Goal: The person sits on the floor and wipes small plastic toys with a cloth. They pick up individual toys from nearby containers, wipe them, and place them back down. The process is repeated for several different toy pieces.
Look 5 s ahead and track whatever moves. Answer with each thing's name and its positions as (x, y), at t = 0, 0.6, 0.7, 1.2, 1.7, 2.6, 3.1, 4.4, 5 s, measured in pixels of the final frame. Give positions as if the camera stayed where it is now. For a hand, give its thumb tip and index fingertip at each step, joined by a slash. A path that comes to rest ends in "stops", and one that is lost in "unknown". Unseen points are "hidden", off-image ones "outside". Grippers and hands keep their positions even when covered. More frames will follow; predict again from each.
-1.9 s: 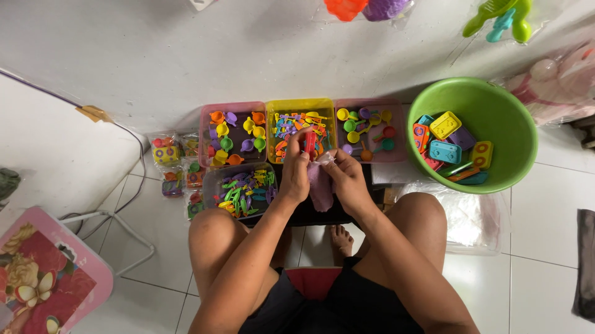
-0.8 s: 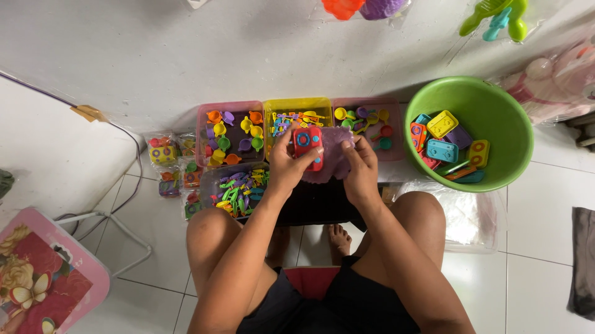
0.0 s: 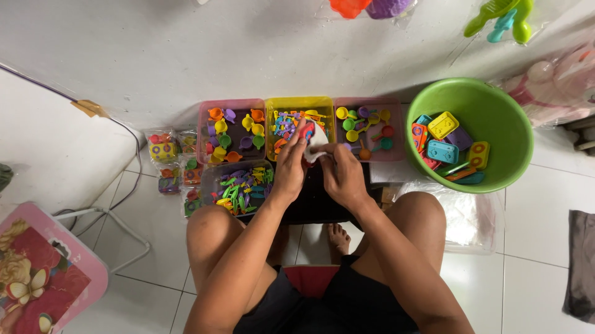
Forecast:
red toy stove: (308, 139) (314, 134) (318, 135) (324, 139) (317, 155) (301, 151) (304, 143) (306, 142) (320, 145)
purple and white cloth: (316, 146) (327, 161) (330, 161) (342, 144) (327, 145) (311, 154) (315, 169) (321, 154) (324, 137)
left hand: (302, 139)/(302, 117) (315, 144)/(311, 121) (319, 146)/(315, 122) (325, 149)/(324, 125) (312, 140)/(322, 125) (298, 132)/(305, 125) (293, 138)/(305, 130) (275, 131)/(309, 136) (331, 150)/(333, 136)
right hand: (320, 153)/(318, 151) (342, 141)/(339, 144) (345, 139)/(341, 143) (356, 132)/(352, 135) (332, 144)/(326, 137) (320, 165)/(309, 164) (315, 167)/(308, 169) (313, 165)/(295, 159) (335, 147)/(324, 129)

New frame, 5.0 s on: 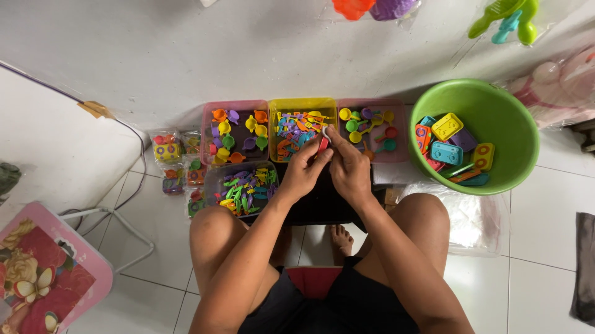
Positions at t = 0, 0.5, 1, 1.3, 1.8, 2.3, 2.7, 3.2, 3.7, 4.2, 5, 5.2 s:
red toy stove: (323, 145) (316, 146) (309, 147) (306, 144) (300, 152) (309, 146) (306, 153) (305, 147) (312, 150) (311, 140) (333, 202) (325, 202)
purple and white cloth: (326, 137) (325, 141) (321, 154) (321, 160) (311, 143) (329, 153) (343, 141) (320, 156) (323, 157) (326, 167) (345, 153) (323, 169)
left hand: (333, 150)/(335, 136) (320, 153)/(326, 150) (321, 147)/(323, 135) (317, 145)/(312, 139) (315, 151)/(310, 148) (320, 151)/(313, 154) (320, 149)/(325, 142) (318, 150)/(321, 130) (323, 154)/(328, 136) (319, 146)/(314, 127) (327, 197)/(325, 183) (332, 186)/(329, 175)
right hand: (337, 148)/(326, 129) (323, 154)/(310, 141) (328, 149)/(318, 130) (328, 153)/(318, 135) (315, 157)/(301, 140) (340, 143)/(333, 127) (323, 157)/(308, 144) (330, 149)/(314, 135) (329, 147)/(314, 130) (333, 149)/(326, 130) (365, 136)/(359, 120) (351, 145)/(348, 126)

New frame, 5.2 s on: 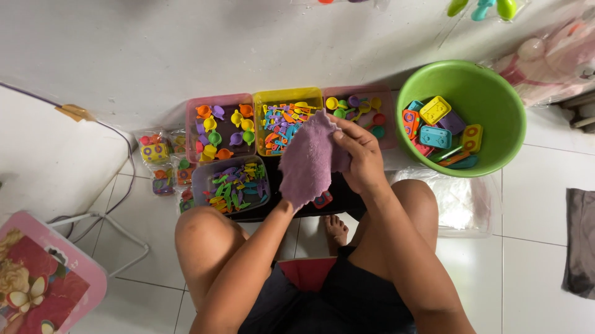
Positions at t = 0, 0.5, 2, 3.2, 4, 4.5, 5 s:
purple and white cloth: (311, 160) (256, 134) (288, 141) (297, 220) (303, 232) (304, 232) (302, 223)
purple toy pan: (334, 137) (334, 137) (307, 131) hidden hidden hidden hidden
left hand: (322, 176)/(319, 166) (285, 143)/(286, 135) (286, 125)/(285, 121) (301, 223)/(295, 207) (293, 226)/(300, 214) (296, 225)/(299, 210) (295, 214)/(301, 201)
right hand: (336, 134)/(332, 114) (354, 100)/(356, 93) (294, 133)/(304, 118) (303, 236)/(302, 232) (311, 230)/(309, 227) (311, 226)/(311, 222) (308, 218)/(307, 214)

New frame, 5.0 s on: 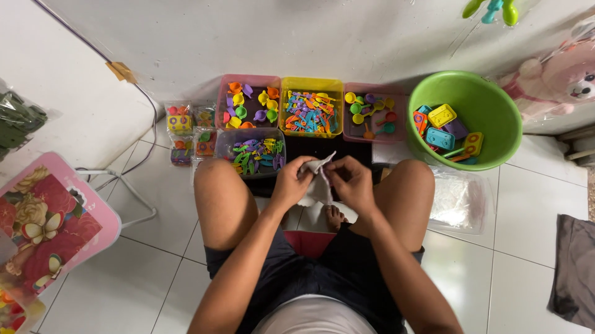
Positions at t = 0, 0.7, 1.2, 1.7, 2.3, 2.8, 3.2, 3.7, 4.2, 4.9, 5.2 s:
purple and white cloth: (318, 180) (318, 175) (311, 177) (321, 170) (317, 181) (319, 182) (320, 165) (314, 176) (319, 178) (314, 167) (296, 145)
purple toy pan: hidden hidden hidden (326, 168) (326, 158) (329, 158) (332, 162) hidden hidden (320, 160) (337, 144)
left hand: (312, 171)/(320, 160) (308, 163)/(311, 172) (307, 167)/(308, 160) (324, 166)/(321, 155) (317, 167)/(316, 170) (322, 173)/(321, 179) (323, 163)/(324, 162) (312, 167)/(313, 162) (321, 180)/(321, 172) (308, 163)/(308, 166) (286, 148)/(288, 141)
right hand: (325, 172)/(326, 167) (332, 172)/(328, 168) (323, 178)/(319, 174) (318, 174)/(319, 176) (332, 164)/(331, 165) (329, 167)/(329, 166) (330, 170)/(330, 165) (323, 173)/(323, 165) (331, 176)/(325, 171) (325, 164)/(320, 159) (349, 149)/(347, 146)

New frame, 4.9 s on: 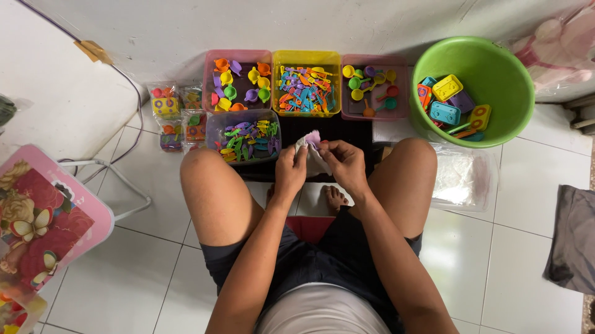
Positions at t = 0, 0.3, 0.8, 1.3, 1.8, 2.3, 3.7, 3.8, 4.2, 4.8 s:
purple and white cloth: (311, 152) (290, 130) (267, 166) (290, 170) (304, 177) (308, 175) (309, 169) stops
purple toy pan: (317, 146) (334, 126) (334, 132) (334, 137) stops
left hand: (304, 148)/(304, 151) (279, 134)/(281, 125) (251, 146)/(270, 133) (263, 138)/(287, 144) (292, 156)/(309, 156) (308, 165)/(311, 172) (312, 152)/(307, 152) (310, 152)/(309, 150) (309, 154)/(311, 148) (320, 161)/(316, 153)
right hand: (322, 150)/(318, 144) (347, 131)/(346, 127) (335, 120)/(334, 118) (305, 106)/(299, 106) (307, 109)/(305, 101) (312, 99)/(312, 97) (320, 167)/(316, 160) (320, 167)/(316, 158) (321, 161)/(318, 151) (323, 157)/(320, 147)

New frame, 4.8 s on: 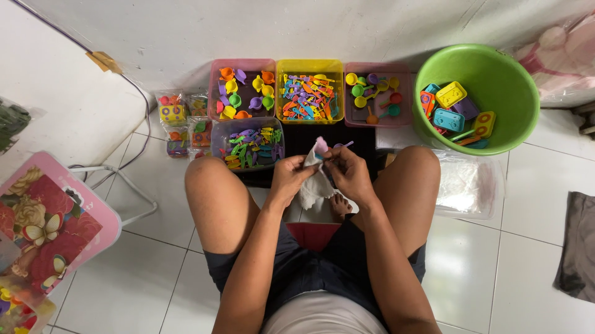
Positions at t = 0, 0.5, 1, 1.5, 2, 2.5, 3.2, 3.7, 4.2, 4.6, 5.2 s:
blue toy utensil: (319, 157) (323, 158) (322, 159) (320, 150) (321, 142) (320, 142) (318, 152) (321, 149) (318, 152) (316, 154) hidden
left hand: (324, 167)/(320, 159) (320, 168)/(318, 156) (322, 166)/(316, 155) (316, 163)/(315, 159) (323, 169)/(319, 159) (321, 165)/(315, 161) (319, 161)/(315, 157) (297, 146)/(313, 152) (318, 161)/(313, 158) (314, 163)/(313, 155) (315, 158)/(312, 157)
right hand: (327, 163)/(324, 154) (326, 163)/(322, 154) (328, 162)/(321, 151) (333, 158)/(327, 146) (333, 166)/(329, 138) (332, 167)/(330, 137) (326, 164)/(325, 145) (335, 157)/(331, 143) (321, 165)/(318, 150) (327, 159)/(322, 148) (327, 157)/(327, 141)

